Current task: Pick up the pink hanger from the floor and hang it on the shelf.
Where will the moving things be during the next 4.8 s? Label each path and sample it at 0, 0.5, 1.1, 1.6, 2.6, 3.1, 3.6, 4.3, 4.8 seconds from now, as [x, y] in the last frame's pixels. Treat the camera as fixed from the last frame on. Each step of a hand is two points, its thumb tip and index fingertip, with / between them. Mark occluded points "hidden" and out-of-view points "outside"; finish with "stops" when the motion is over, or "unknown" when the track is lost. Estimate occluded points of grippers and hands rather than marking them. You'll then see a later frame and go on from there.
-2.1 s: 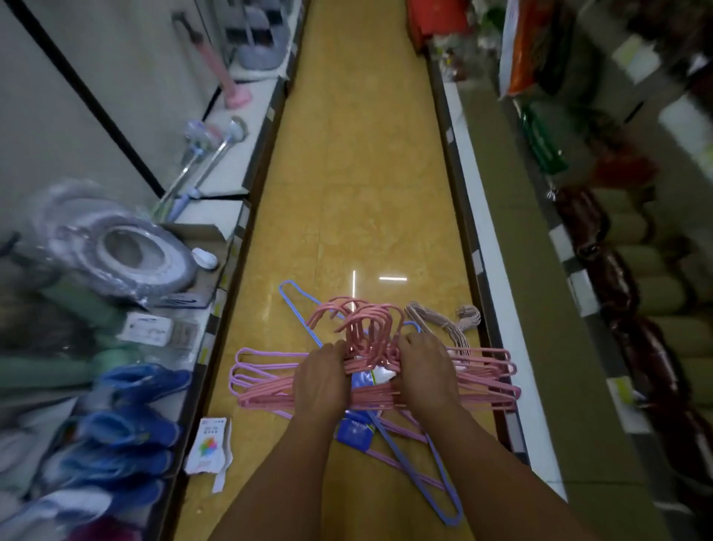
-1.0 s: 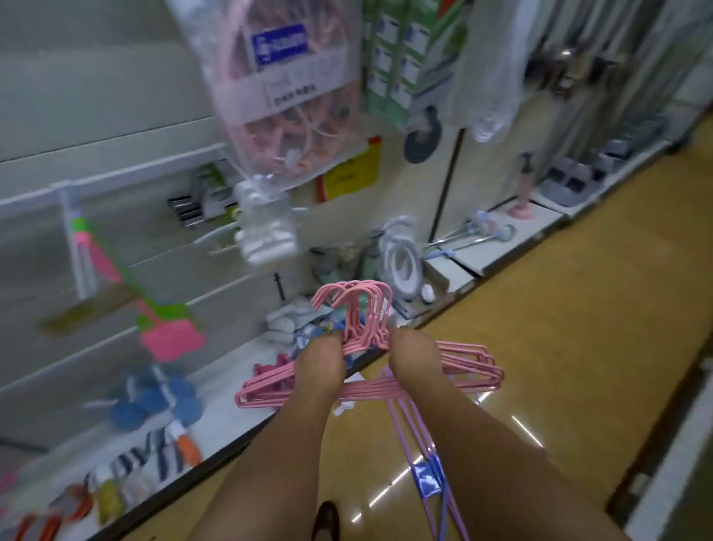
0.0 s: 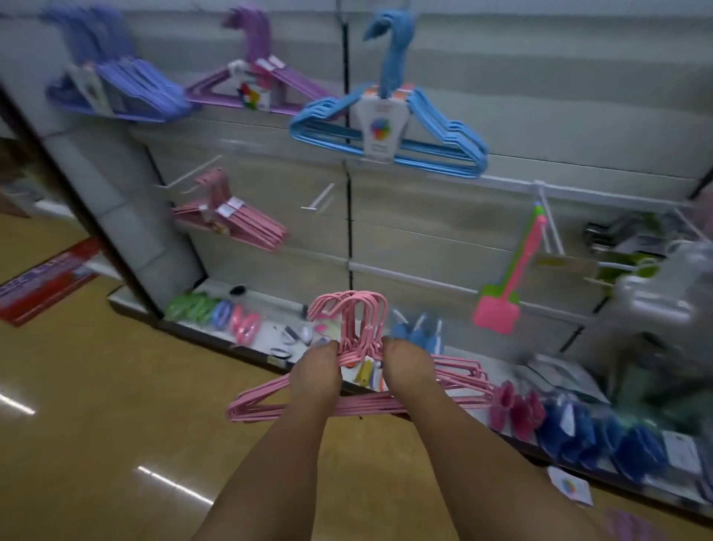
bunch of pink hangers: [361, 375] [251, 352] [221, 277] [183, 254] [160, 240] [182, 237] [177, 244] [189, 248] [191, 250]
left hand: [323, 360]/[335, 351] [214, 341]/[224, 329] [187, 269]/[198, 266] [161, 246]/[171, 240] [152, 231]/[168, 227] [169, 224]/[189, 219] [176, 229]/[195, 216] [183, 228]/[199, 221] [175, 257]/[187, 247]
right hand: [398, 355]/[389, 343] [278, 328]/[273, 316] [246, 261]/[242, 254] [173, 248]/[175, 245] [176, 220]/[160, 212] [197, 226]/[191, 229] [189, 243]/[186, 241] [210, 240]/[210, 246] [215, 229]/[210, 229]

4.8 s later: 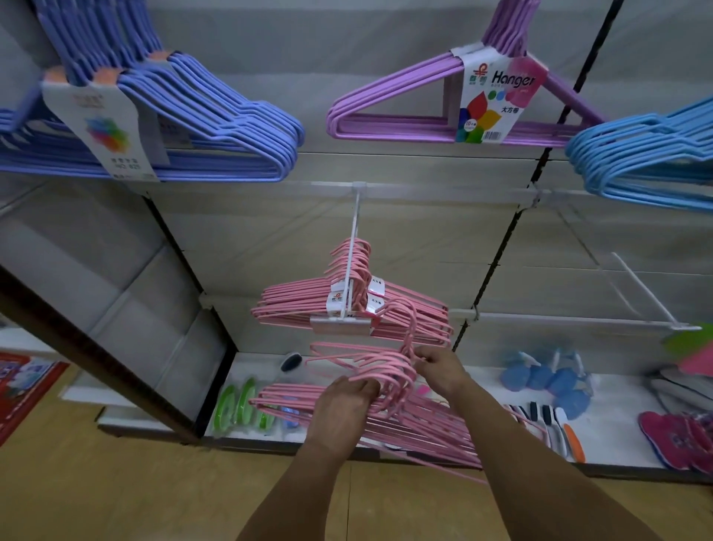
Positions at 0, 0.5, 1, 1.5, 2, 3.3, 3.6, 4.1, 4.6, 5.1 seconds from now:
bunch of pink hangers: [388, 415] [359, 380] [356, 385] [370, 404] [375, 410] [372, 394] [362, 386] [349, 382] [348, 387] [359, 392]
left hand: [360, 436]/[377, 410] [346, 392]/[359, 377] [345, 397]/[355, 385] [346, 394]/[365, 376] [347, 386]/[364, 349] [344, 374]/[368, 350] [336, 374]/[358, 352] [322, 374]/[339, 357] [325, 378]/[344, 360] [334, 379]/[349, 363]
right hand: [406, 361]/[396, 362] [374, 341]/[364, 333] [377, 327]/[377, 325] [389, 381]/[387, 382] [389, 384]/[381, 391] [377, 338]/[377, 342] [364, 338]/[364, 341] [362, 319]/[367, 332] [365, 335]/[366, 330] [380, 375]/[373, 380]

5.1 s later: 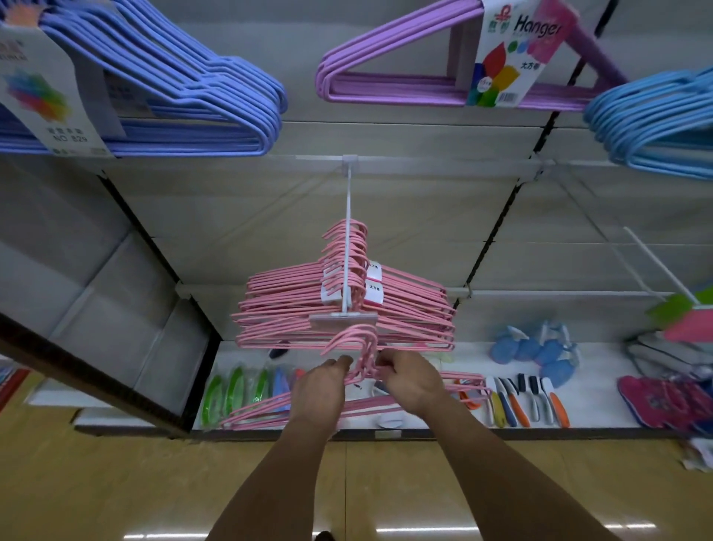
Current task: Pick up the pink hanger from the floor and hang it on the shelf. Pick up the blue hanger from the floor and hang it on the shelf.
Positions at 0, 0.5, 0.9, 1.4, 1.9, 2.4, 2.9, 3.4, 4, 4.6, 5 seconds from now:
bunch of pink hangers: [362, 388] [380, 383] [378, 360] [353, 340] [348, 317] [345, 311] [347, 324] [348, 342] [348, 342] hidden hidden
left hand: [332, 374]/[348, 356] [383, 362]/[375, 356] [376, 342]/[377, 333] [334, 338]/[343, 343] [349, 320]/[346, 310] [340, 322]/[329, 292] [337, 334]/[328, 314] [405, 374]/[391, 344] [679, 533]/[653, 494] outside outside
right hand: [383, 368]/[375, 372] [380, 348]/[387, 361] [382, 329]/[387, 338] [362, 318]/[357, 314] [352, 318]/[358, 307] [347, 314]/[369, 286] [374, 335]/[391, 304] [472, 381]/[485, 355] outside outside unknown

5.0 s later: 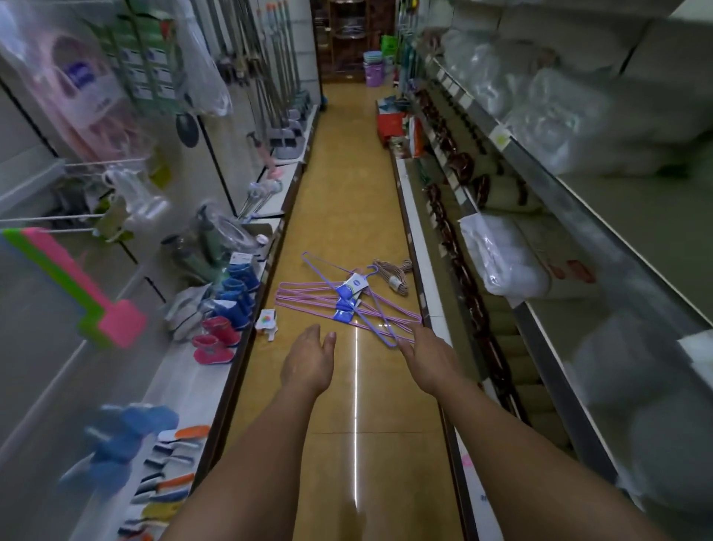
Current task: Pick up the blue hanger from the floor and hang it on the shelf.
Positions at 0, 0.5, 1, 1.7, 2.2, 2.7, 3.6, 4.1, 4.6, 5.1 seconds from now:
large blue hanger pack: [348, 293] [348, 293] [348, 293] [348, 293] [348, 293] [348, 293] [346, 287] [346, 264] [331, 231] [298, 204]
left hand: [330, 330]/[316, 320] [330, 254]/[324, 255] [320, 232]/[314, 232] [342, 209]/[335, 212] [341, 249]/[337, 252] [348, 288]/[344, 285] [348, 291]/[342, 288] [336, 262]/[329, 250] [313, 215]/[316, 216] [279, 183]/[282, 184]
right hand: [398, 337]/[409, 325] [386, 261]/[395, 261] [367, 230]/[379, 226] [375, 197]/[379, 198] [368, 243]/[373, 244] [370, 284]/[376, 285] [365, 282]/[365, 287] [358, 255]/[362, 260] [344, 211]/[347, 211] [297, 181]/[300, 178]

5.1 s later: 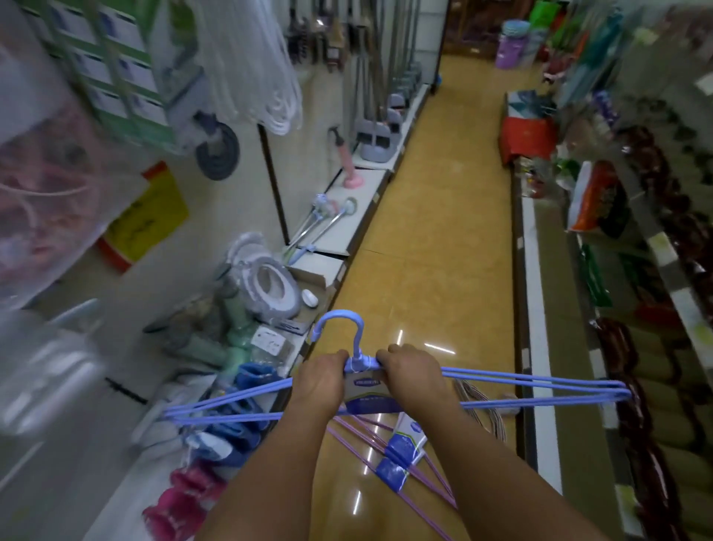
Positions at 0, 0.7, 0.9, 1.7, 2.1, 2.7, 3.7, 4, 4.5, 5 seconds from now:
large blue hanger pack: [367, 390] outside outside hidden hidden hidden hidden hidden hidden hidden
left hand: [338, 365]/[344, 362] outside outside unknown
right hand: [379, 376]/[386, 368] [232, 537]/[244, 510] outside unknown

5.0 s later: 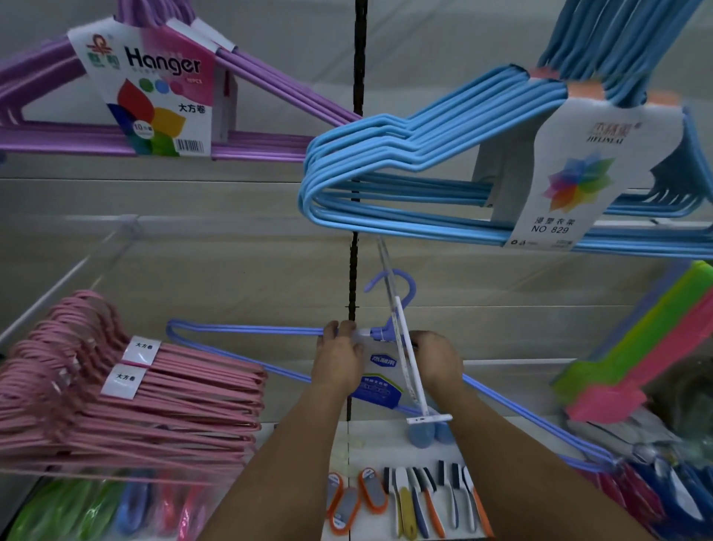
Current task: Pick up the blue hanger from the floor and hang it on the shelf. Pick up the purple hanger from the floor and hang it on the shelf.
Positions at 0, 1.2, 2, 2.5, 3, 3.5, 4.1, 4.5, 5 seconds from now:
large blue hanger pack: [380, 373] [383, 333] [399, 342] [399, 342] [399, 342] [399, 342] hidden hidden hidden
left hand: [354, 341]/[352, 321] [364, 322]/[355, 298] [381, 350]/[364, 320] [498, 388]/[465, 354] outside/[667, 463] outside unknown
right hand: [409, 345]/[406, 350] [411, 305]/[409, 302] [439, 334]/[448, 332] [584, 395]/[586, 390] outside unknown

